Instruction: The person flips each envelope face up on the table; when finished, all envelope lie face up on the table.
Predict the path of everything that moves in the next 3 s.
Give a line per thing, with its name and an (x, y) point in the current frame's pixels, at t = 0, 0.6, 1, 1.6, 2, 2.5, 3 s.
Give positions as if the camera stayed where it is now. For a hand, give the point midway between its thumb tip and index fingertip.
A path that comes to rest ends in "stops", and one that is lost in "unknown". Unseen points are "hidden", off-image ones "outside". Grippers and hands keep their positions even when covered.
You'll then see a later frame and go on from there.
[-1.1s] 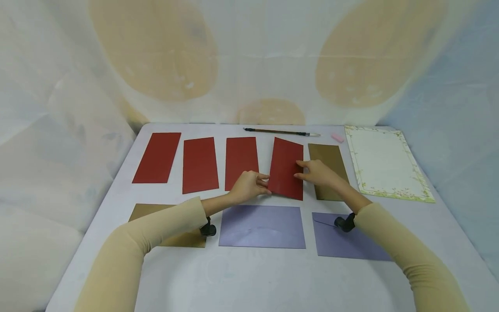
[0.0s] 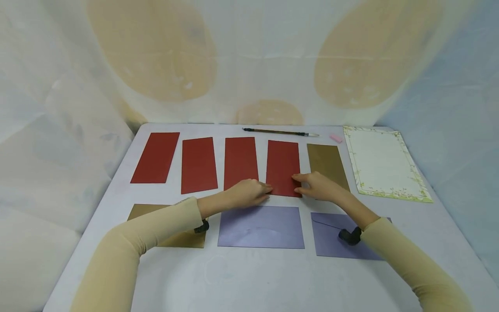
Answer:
left hand: (272, 193) (265, 195) (245, 188) (234, 184) stops
right hand: (296, 184) (294, 178) (281, 164) (260, 153) (253, 157) (256, 153) unknown

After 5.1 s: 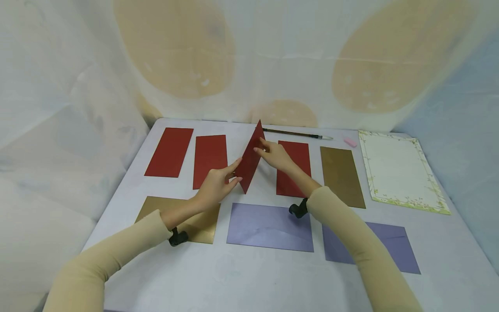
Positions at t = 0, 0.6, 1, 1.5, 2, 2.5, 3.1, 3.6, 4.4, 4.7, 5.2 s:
left hand: (243, 169) (235, 169) (235, 176) (235, 180) (245, 189) (243, 188) (216, 188) (201, 181) stops
right hand: (258, 143) (256, 162) (259, 165) (262, 165) (265, 182) (264, 183) (247, 174) (227, 170) (223, 170) (228, 152) (229, 148)

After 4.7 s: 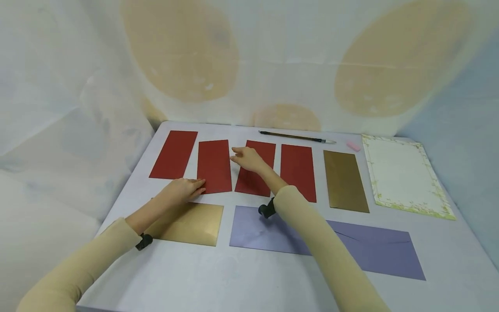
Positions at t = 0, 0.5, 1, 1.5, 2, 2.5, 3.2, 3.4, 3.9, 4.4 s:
red envelope: (214, 166) (213, 166) (212, 162) (213, 160) (219, 157) (219, 157) (207, 155) (205, 155) (206, 157) (215, 161)
left hand: (206, 186) (205, 186) (204, 185) (205, 185) (211, 183) (212, 179) (198, 168) (194, 167) (192, 170) (198, 176)
right hand: (232, 154) (233, 151) (228, 151) (226, 146) (226, 143) (221, 140) (216, 147) (214, 158) (213, 171) (221, 174)

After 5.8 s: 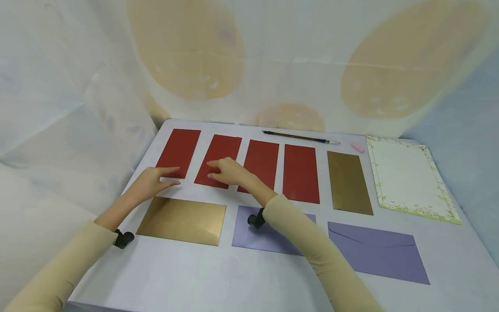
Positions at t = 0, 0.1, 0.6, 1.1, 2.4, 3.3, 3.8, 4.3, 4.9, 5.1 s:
left hand: (180, 176) (177, 176) (171, 172) (166, 180) (165, 175) (173, 178) (170, 169) (167, 167) (157, 164) (157, 166)
right hand: (209, 171) (203, 170) (189, 173) (188, 177) (183, 160) (179, 157) (176, 157) (175, 157) (177, 179) (177, 183)

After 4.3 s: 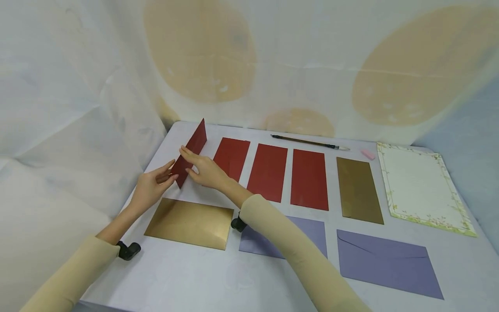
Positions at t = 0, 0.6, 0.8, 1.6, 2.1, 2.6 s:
left hand: (176, 169) (167, 165) (166, 167) (170, 178) (173, 180) unknown
right hand: (184, 159) (185, 181) (186, 185) (194, 187) (194, 191) unknown

